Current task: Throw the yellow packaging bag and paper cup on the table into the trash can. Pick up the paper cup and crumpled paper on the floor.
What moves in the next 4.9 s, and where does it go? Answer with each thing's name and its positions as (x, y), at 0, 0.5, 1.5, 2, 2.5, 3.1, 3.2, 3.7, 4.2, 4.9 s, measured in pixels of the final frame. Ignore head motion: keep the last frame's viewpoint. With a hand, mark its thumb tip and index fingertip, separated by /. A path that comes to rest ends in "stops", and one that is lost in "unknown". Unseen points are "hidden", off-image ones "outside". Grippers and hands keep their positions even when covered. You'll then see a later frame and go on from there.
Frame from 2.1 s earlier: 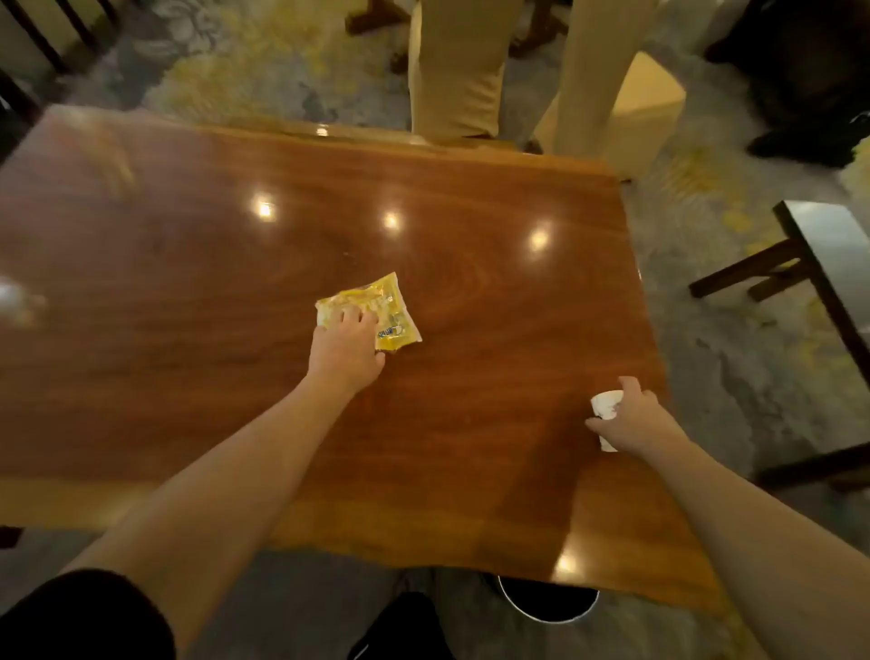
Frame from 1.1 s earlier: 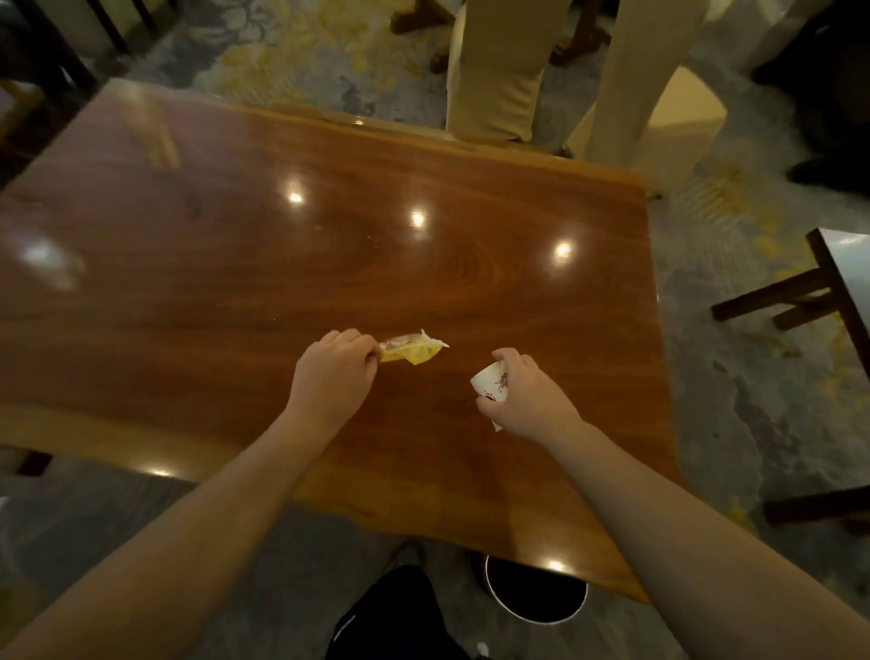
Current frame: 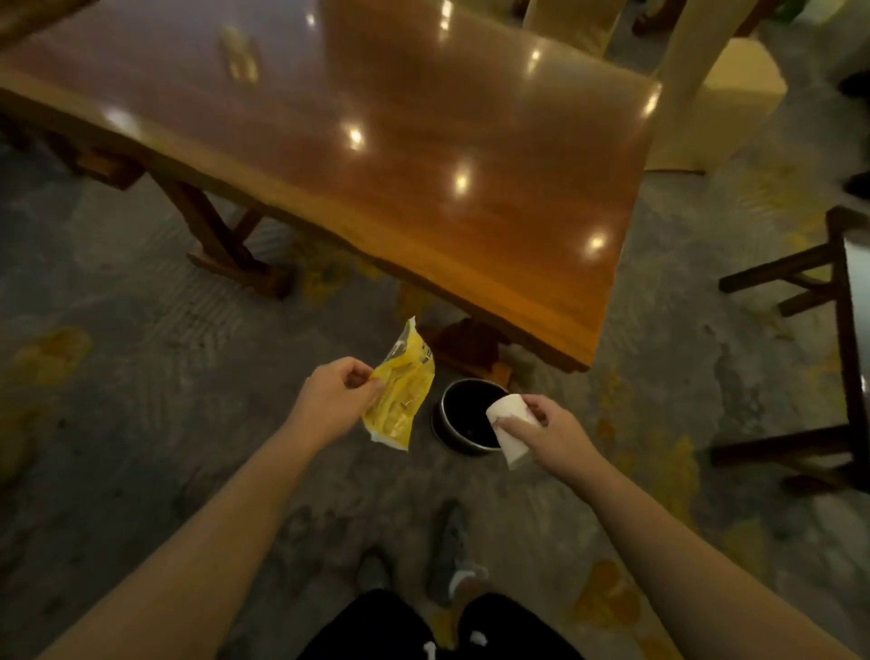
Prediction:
yellow packaging bag: (401, 386) (452, 426) (459, 425) (459, 425) hidden hidden hidden hidden hidden hidden
white paper cup with red print: (514, 427) (526, 453) (477, 423) (477, 423) hidden hidden hidden hidden hidden hidden
left hand: (381, 381)/(377, 382) (444, 423)/(443, 425) (433, 426)/(429, 432) (231, 460)/(222, 463) outside outside outside outside outside outside
right hand: (498, 417)/(513, 400) (527, 437)/(528, 439) (507, 448)/(507, 454) (404, 419)/(406, 417) outside outside outside outside outside outside

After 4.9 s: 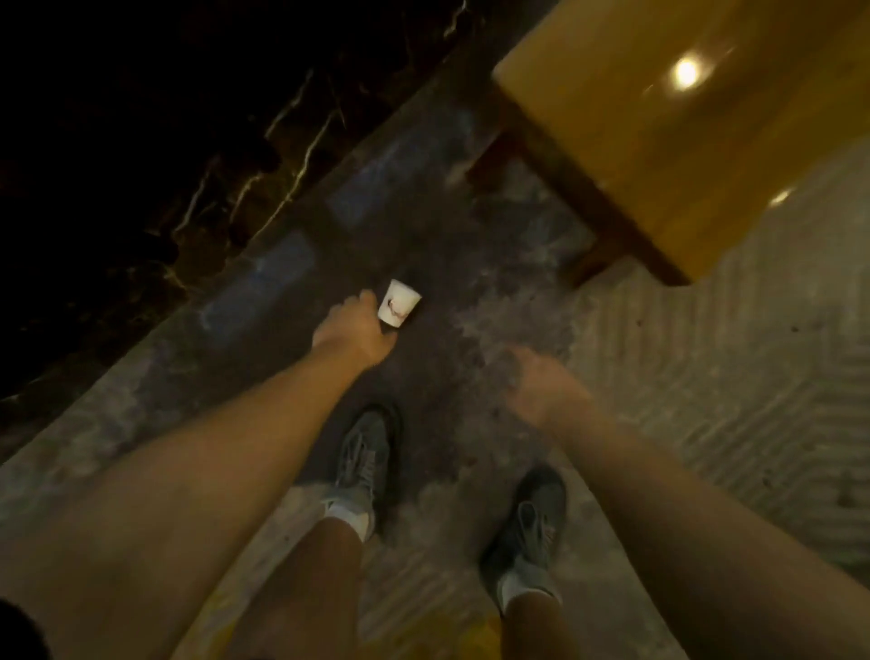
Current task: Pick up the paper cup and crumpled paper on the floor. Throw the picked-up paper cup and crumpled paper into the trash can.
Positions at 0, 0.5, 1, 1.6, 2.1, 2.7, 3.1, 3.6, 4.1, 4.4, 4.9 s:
white paper cup with red print: (398, 303) (410, 301) (403, 306) outside hidden outside outside outside outside hidden hidden
left hand: (400, 333)/(370, 306) (418, 320)/(394, 286) (411, 330)/(392, 293) outside unknown
right hand: (500, 384)/(511, 351) (460, 383)/(470, 311) (472, 377)/(467, 322) outside outside outside outside outside outside unknown

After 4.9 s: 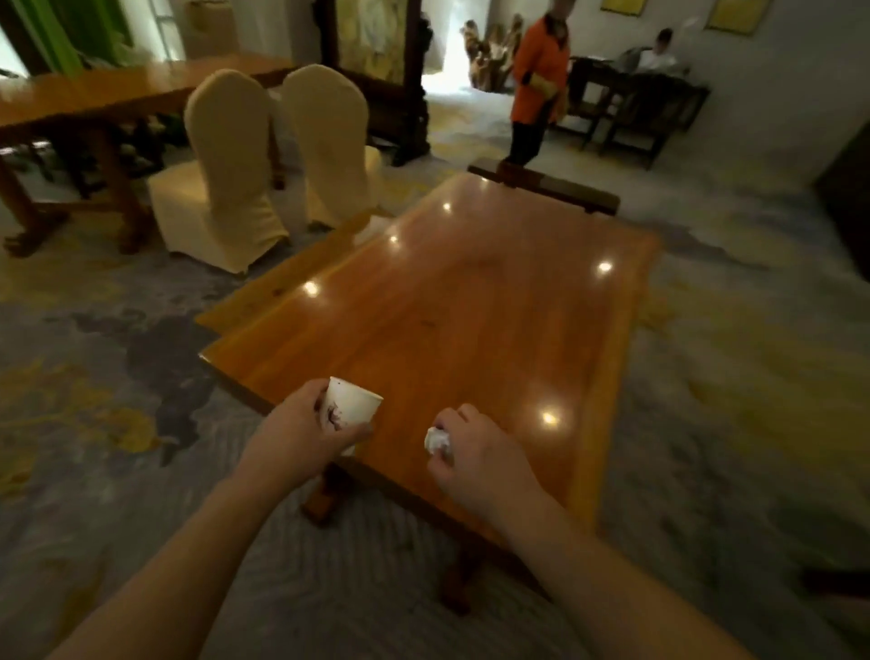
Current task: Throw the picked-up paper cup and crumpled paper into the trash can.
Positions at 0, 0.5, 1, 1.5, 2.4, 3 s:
white paper cup with red print: (349, 411) (717, 416) (775, 342) (732, 291) (636, 321) (630, 320)
crumpled white paper: (438, 441) (861, 484) outside (803, 304) (681, 320) (632, 327)
left hand: (375, 428)/(334, 381) (773, 449)/(698, 379) (816, 353)/(765, 327) (756, 293)/(718, 277) (648, 316)/(629, 323) (628, 319)/(622, 326)
right hand: (425, 453)/(429, 433) outside outside (807, 305)/(804, 300) (678, 318)/(679, 320) (641, 326)/(641, 326)

